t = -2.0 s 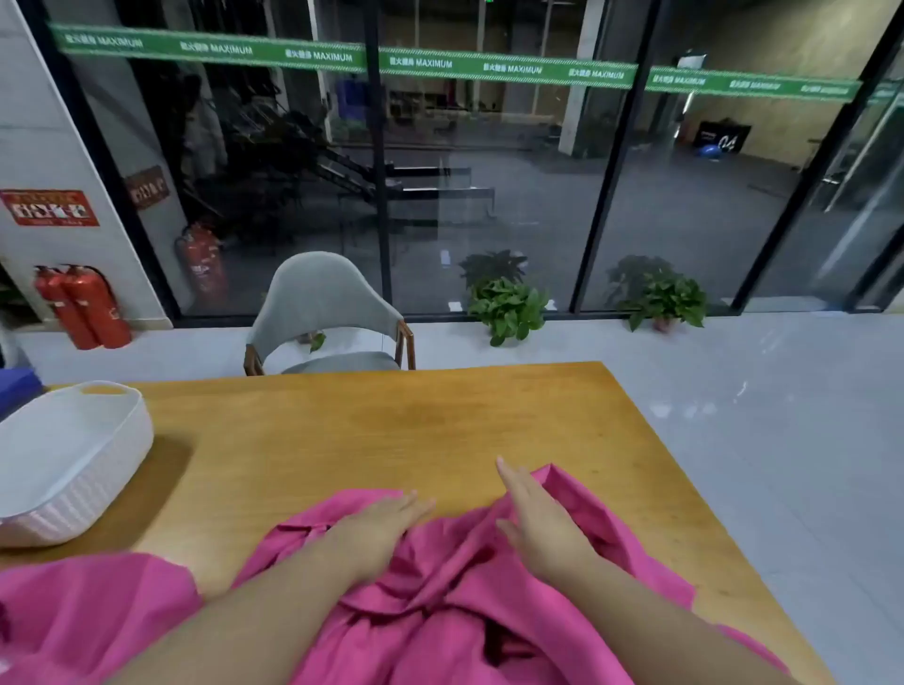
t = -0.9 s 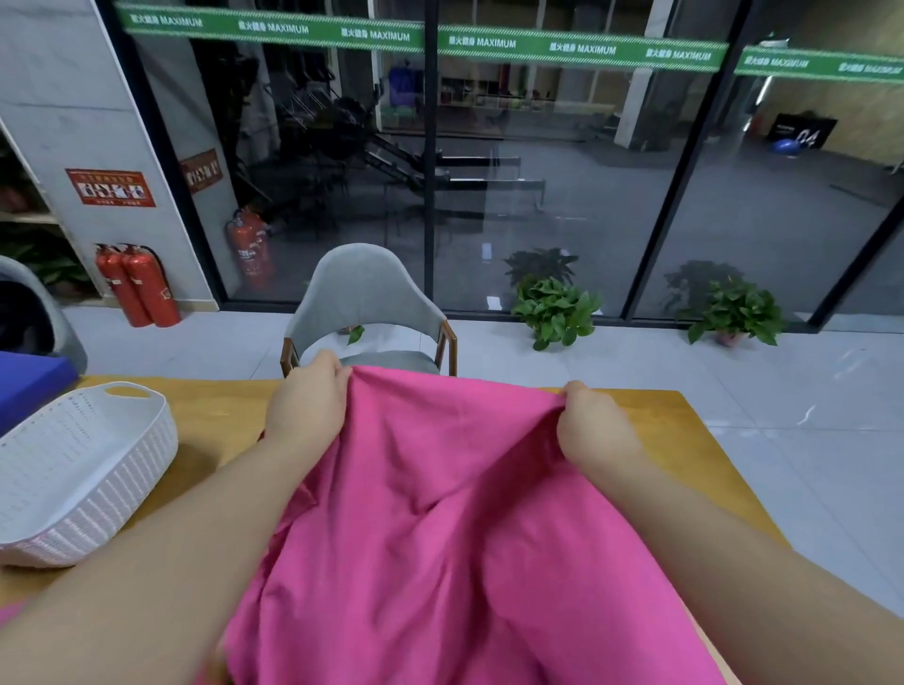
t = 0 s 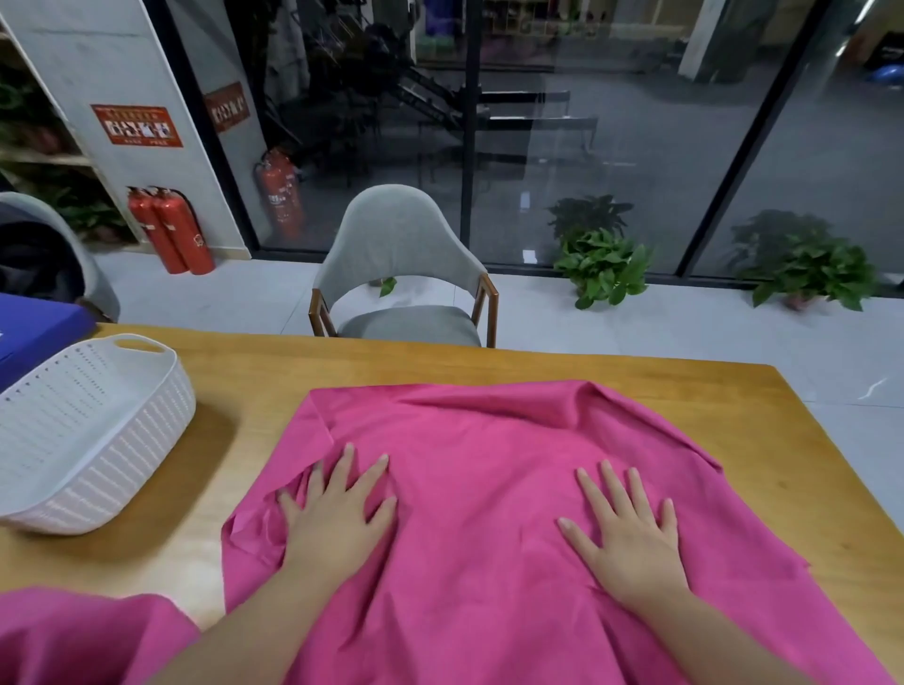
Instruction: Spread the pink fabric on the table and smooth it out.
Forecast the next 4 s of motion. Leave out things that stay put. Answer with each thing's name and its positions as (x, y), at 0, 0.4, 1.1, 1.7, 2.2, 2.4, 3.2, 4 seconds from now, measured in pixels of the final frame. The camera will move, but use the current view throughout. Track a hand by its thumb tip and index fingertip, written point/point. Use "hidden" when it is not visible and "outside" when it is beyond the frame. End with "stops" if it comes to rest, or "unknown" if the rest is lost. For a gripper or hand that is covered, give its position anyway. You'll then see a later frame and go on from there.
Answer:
pink fabric: (494, 558) (485, 530) (486, 505) (518, 574) (519, 578) (499, 556) (540, 548) (553, 538)
left hand: (390, 491)/(382, 448) (356, 419)/(355, 397) (377, 381)/(376, 351) (536, 631)/(522, 571) (586, 594)/(544, 596) (678, 556)/(681, 497) (662, 583)/(669, 535) (659, 580)/(670, 542)
right hand: (573, 521)/(580, 461) (572, 497)/(585, 442) (588, 471)/(591, 426) (602, 591)/(604, 532) (799, 554)/(779, 542) (806, 539)/(758, 503) (855, 449)/(842, 453) (797, 428)/(812, 392)

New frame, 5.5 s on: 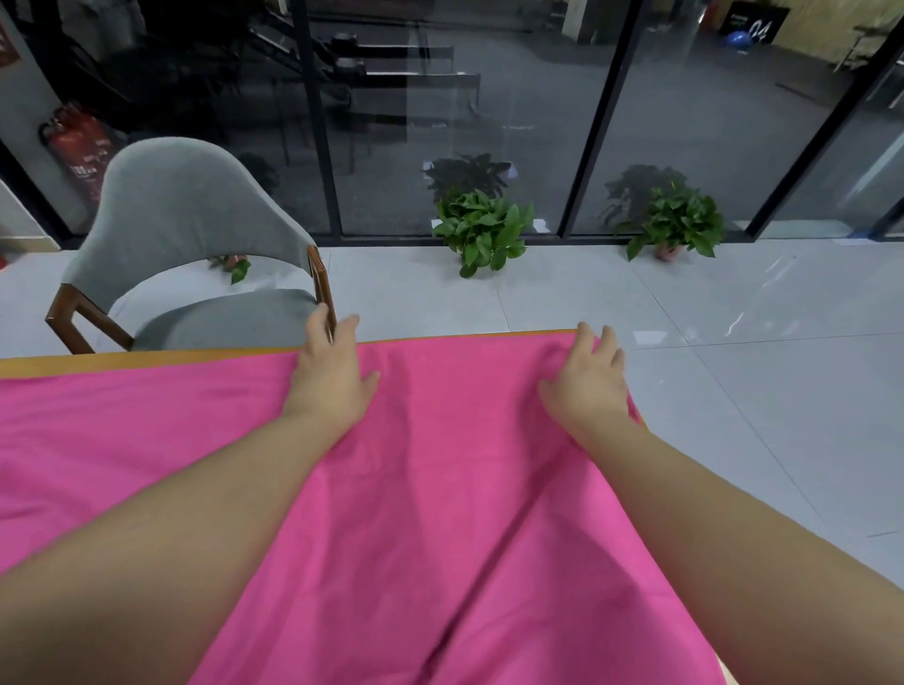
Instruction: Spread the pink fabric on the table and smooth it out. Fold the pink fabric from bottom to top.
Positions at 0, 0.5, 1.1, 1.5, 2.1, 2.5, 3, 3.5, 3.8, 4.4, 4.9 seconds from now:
pink fabric: (353, 544) (352, 550) (256, 596) (237, 598) (186, 603) (185, 604) outside outside hidden outside outside
left hand: (374, 367)/(354, 316) (419, 423)/(419, 376) (202, 487)/(168, 427) (100, 483)/(100, 424) outside outside outside/(19, 579) unknown
right hand: (554, 378)/(583, 332) (526, 413)/(546, 372) (284, 482)/(312, 423) (288, 485)/(321, 427) (107, 483)/(144, 421) (106, 482)/(149, 417) outside unknown

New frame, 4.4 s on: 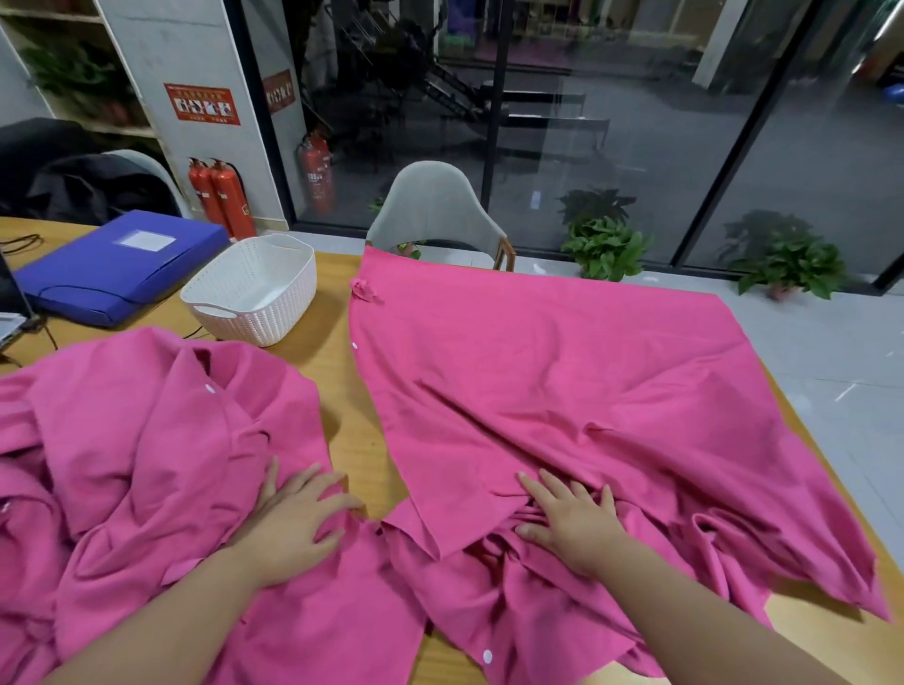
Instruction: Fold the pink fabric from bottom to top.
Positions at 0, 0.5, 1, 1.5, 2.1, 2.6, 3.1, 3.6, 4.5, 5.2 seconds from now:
pink fabric: (579, 445) (582, 449) (583, 455) (605, 468) (595, 474) (620, 481) (614, 483) (614, 486) (595, 477) (629, 481)
pink fabric: (148, 487) (150, 501) (176, 518) stops
left hand: (342, 531)/(368, 494) (353, 612)/(311, 587) (449, 594)/(423, 523) (402, 488)/(410, 476) outside/(500, 604) (452, 499)/(453, 507) (512, 620)/(549, 517) (569, 499)/(574, 469) (569, 569)/(549, 537) (546, 349)/(535, 376)
right hand: (503, 524)/(518, 470) (516, 525)/(519, 469) (567, 583)/(582, 536) (740, 622)/(718, 603) outside/(628, 622) (702, 534)/(685, 526) (633, 585)/(643, 568) (718, 576)/(696, 573) (754, 630)/(734, 588) (900, 508)/outside

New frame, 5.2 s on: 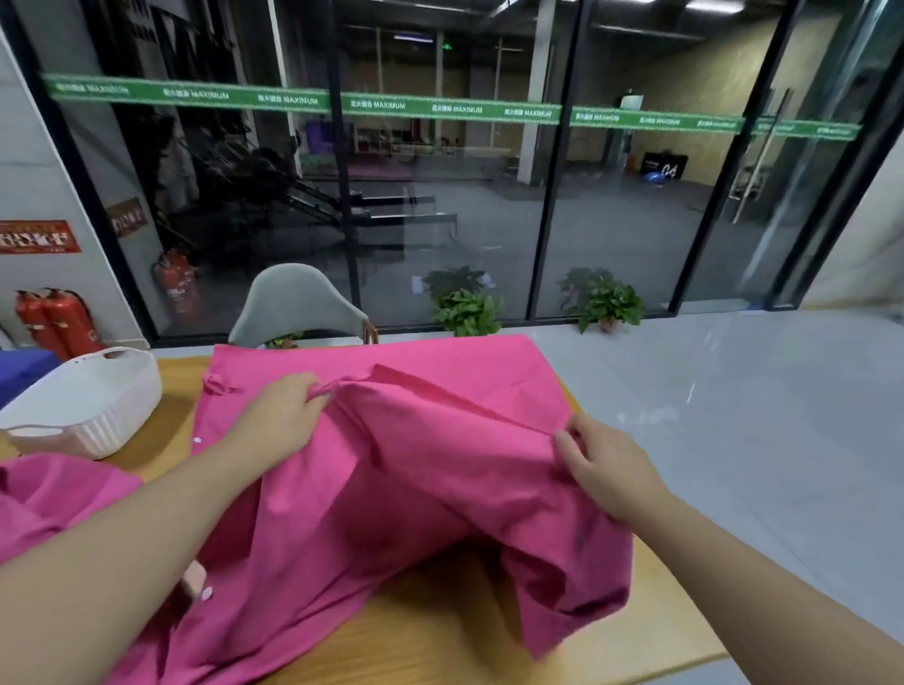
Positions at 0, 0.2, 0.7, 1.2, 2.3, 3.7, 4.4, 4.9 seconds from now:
pink fabric: (395, 466) (392, 473) (405, 471) (404, 482) (413, 486) (423, 509) (402, 527) (415, 522)
left hand: (328, 386)/(316, 406) (326, 384)/(325, 394) (324, 526)/(328, 484) (345, 610)/(325, 564) (314, 588)/(318, 566) (289, 614)/(301, 563) outside outside
right hand: (554, 434)/(568, 443) (536, 513)/(538, 478) (551, 557)/(548, 485) (568, 548)/(569, 525) (644, 553)/(637, 540) (688, 632)/(672, 580) (695, 607)/(709, 604) (700, 615)/(704, 622)

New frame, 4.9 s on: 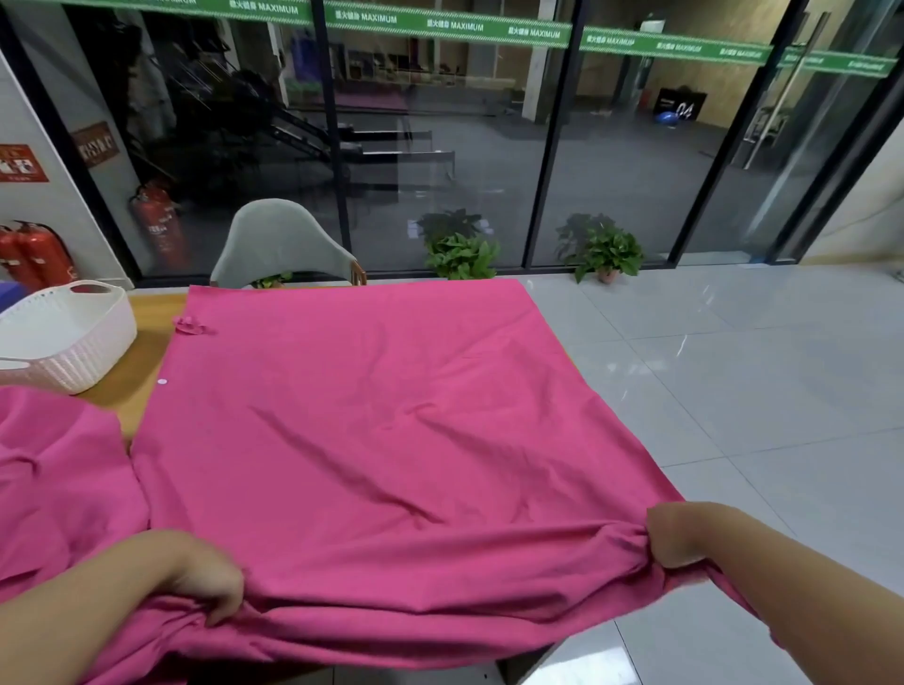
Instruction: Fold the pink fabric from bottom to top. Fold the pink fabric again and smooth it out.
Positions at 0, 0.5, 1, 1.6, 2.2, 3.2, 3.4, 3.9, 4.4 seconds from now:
pink fabric: (388, 459) (396, 452) (389, 450) (395, 452) (377, 466) (342, 461) (340, 465) (356, 464) (353, 463)
pink fabric: (59, 483) (59, 483) (59, 483) (59, 483) (59, 483) outside outside outside outside
left hand: (203, 629)/(189, 648) (280, 556)/(233, 537) (437, 529)/(434, 485) (373, 510)/(342, 466) (322, 539)/(315, 500) (113, 544)/(114, 493) (99, 550)/(105, 495) (158, 526)/(152, 542) (124, 544)/(95, 539)
right hand: (662, 549)/(665, 555) (621, 503)/(616, 488) (571, 519)/(565, 475) (540, 549)/(553, 523) (523, 562)/(523, 515) (261, 546)/(299, 491) (264, 545)/(299, 491) (260, 543)/(299, 490) (250, 541)/(301, 489)

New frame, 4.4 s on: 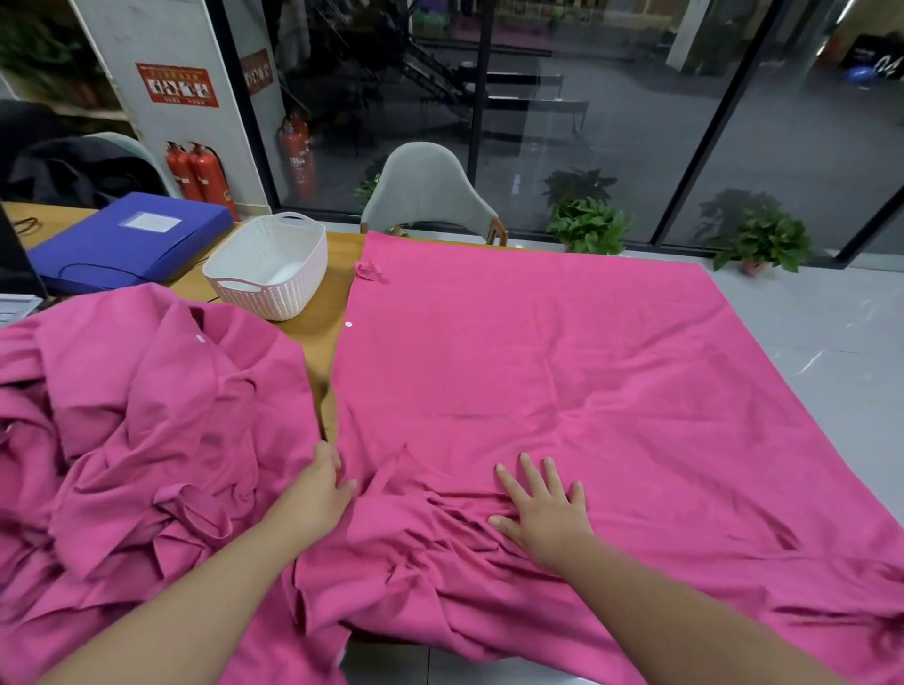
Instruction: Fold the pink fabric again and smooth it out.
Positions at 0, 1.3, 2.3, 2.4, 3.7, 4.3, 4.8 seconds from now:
pink fabric: (572, 452) (567, 462) (554, 384) (542, 377) (503, 332) (498, 331) (503, 323)
left hand: (350, 478)/(333, 469) (376, 551)/(397, 506) (460, 373)/(441, 354) (462, 361)/(441, 335) (430, 269)/(414, 254) (425, 259)/(410, 244) (468, 274)/(452, 258)
right hand: (484, 511)/(498, 460) (537, 519)/(538, 510) (588, 387)/(586, 370) (561, 371)/(558, 347) (475, 281)/(481, 264) (477, 276)/(483, 260) (511, 290)/(521, 273)

